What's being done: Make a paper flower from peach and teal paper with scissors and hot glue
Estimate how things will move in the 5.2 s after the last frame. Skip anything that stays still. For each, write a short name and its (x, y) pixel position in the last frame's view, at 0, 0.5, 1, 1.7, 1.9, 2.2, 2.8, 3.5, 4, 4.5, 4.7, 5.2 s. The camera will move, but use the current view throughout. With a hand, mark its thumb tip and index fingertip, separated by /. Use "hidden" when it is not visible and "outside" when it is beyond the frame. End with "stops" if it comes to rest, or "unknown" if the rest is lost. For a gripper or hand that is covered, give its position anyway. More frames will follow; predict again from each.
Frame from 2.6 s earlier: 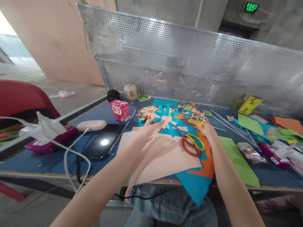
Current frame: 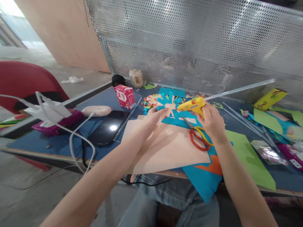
peach and teal paper flower: (169, 107) (170, 107) (172, 107) (178, 109) (175, 107) (176, 108) (173, 106) (177, 108) (180, 111) (181, 112) (181, 112) (184, 118)
yellow hot glue gun: (194, 105) (194, 105) (208, 115) (208, 118) stops
left hand: (169, 108)/(165, 110) (170, 109)/(167, 110) (172, 109)/(168, 110) (175, 110)/(169, 112) (173, 110)/(168, 112) (174, 111)/(169, 112) (171, 109)/(165, 112) (175, 111)/(169, 112) (179, 114)/(173, 113) (179, 114)/(173, 114) (179, 114)/(174, 113) (176, 118)/(173, 120)
right hand: (199, 112)/(200, 106) (198, 113)/(199, 107) (206, 117)/(212, 115) (181, 126)/(184, 130) (179, 128)/(183, 131) (180, 124)/(183, 132) (182, 128)/(181, 128) (185, 120)/(184, 121) (184, 120)/(186, 120) (184, 120)/(188, 120) (184, 120)/(189, 121) (187, 120)/(194, 101)

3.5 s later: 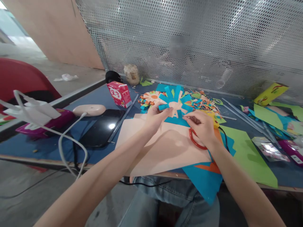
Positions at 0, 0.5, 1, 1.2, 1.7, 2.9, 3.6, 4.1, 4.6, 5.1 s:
peach and teal paper flower: (175, 106) (179, 109) (179, 109) (180, 109) (183, 116) (182, 117) (187, 115) (181, 118) (176, 109) (174, 108)
left hand: (173, 109)/(167, 110) (178, 112)/(171, 111) (178, 112)/(172, 112) (178, 112)/(172, 111) (174, 116)/(172, 118) (172, 107)/(170, 106) (168, 102)/(173, 116) (175, 113)/(171, 114) (171, 109)/(167, 108) (170, 108)/(166, 106)
right hand: (184, 118)/(183, 119) (183, 118)/(185, 118) (183, 118)/(187, 118) (184, 119)/(188, 119) (187, 118)/(193, 98) (185, 117)/(188, 114) (192, 119)/(190, 118) (190, 119)/(187, 116) (205, 117)/(214, 117) (207, 115)/(212, 116)

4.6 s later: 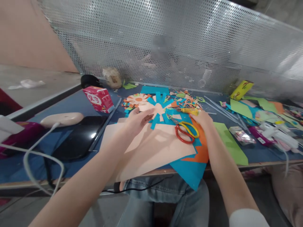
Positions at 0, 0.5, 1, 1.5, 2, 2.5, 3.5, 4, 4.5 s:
peach and teal paper flower: (160, 109) (158, 108) (152, 105) (152, 105) (151, 105) (151, 105) (155, 106) (163, 114) (170, 109)
yellow hot glue gun: (192, 112) (192, 111) (188, 95) (171, 104) (170, 105) (170, 104) (197, 108) (195, 110) (195, 110)
left hand: (155, 109)/(150, 109) (153, 109)/(149, 107) (150, 107)/(145, 106) (150, 107)/(146, 105) (149, 106)/(145, 104) (148, 106)/(144, 106) (151, 107)/(147, 107) (157, 110)/(154, 111) (142, 102)/(139, 94)
right hand: (189, 114)/(198, 113) (190, 112)/(195, 112) (185, 107)/(194, 96) (176, 113)/(179, 105) (176, 114)/(177, 105) (177, 113)/(177, 105) (196, 110)/(199, 109) (173, 116)/(168, 112) (176, 109)/(176, 110)

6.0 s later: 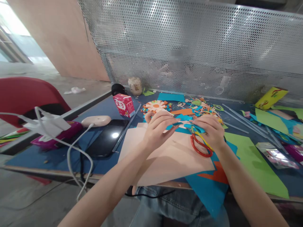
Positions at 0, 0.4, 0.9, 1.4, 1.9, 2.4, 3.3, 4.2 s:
left hand: (176, 125)/(179, 122) (177, 124)/(178, 121) (173, 115)/(171, 106) (172, 115)/(168, 109) (171, 116)/(167, 110) (175, 117)/(170, 111) (171, 114)/(169, 111) (174, 123)/(174, 116)
right hand: (196, 127)/(191, 124) (194, 126)/(190, 123) (189, 124)/(190, 127) (188, 125)/(191, 129) (188, 125)/(189, 126) (188, 124)/(190, 127) (187, 123)/(189, 127) (192, 129)/(182, 128)

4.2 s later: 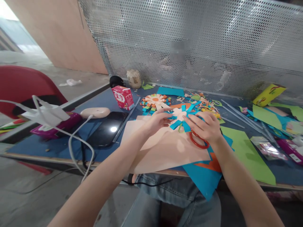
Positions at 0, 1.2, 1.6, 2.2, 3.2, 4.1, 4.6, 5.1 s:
left hand: (173, 116)/(173, 109) (173, 117)/(172, 109) (172, 117)/(172, 109) (164, 103)/(164, 105) (174, 116)/(172, 106) (174, 117)/(171, 104) (161, 106)/(162, 100) (165, 111)/(163, 102)
right hand: (191, 122)/(181, 121) (189, 123)/(181, 122) (189, 123)/(180, 122) (189, 114)/(189, 117) (184, 119)/(185, 122) (184, 119)/(186, 122) (188, 114)/(192, 120) (191, 113)/(195, 118)

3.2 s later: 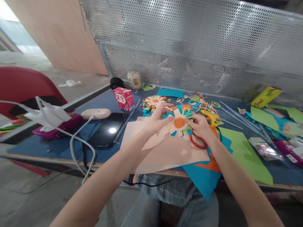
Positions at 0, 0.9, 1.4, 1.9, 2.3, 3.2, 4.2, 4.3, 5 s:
peach and teal paper flower: (179, 123) (179, 123) (182, 117) (184, 115) (185, 115) (184, 127) stops
left hand: (174, 118)/(172, 107) (174, 118)/(171, 105) (161, 107)/(162, 102) (165, 112)/(163, 104) (167, 110)/(163, 103) (173, 121)/(176, 109) (177, 124)/(182, 115) (178, 125)/(182, 117) (176, 124)/(178, 117)
right hand: (184, 120)/(185, 123) (183, 120)/(186, 123) (187, 116)/(192, 121) (191, 114)/(194, 119) (192, 114)/(195, 118) (188, 117)/(187, 113) (185, 119)/(184, 121) (187, 118)/(185, 120) (188, 117)/(186, 119)

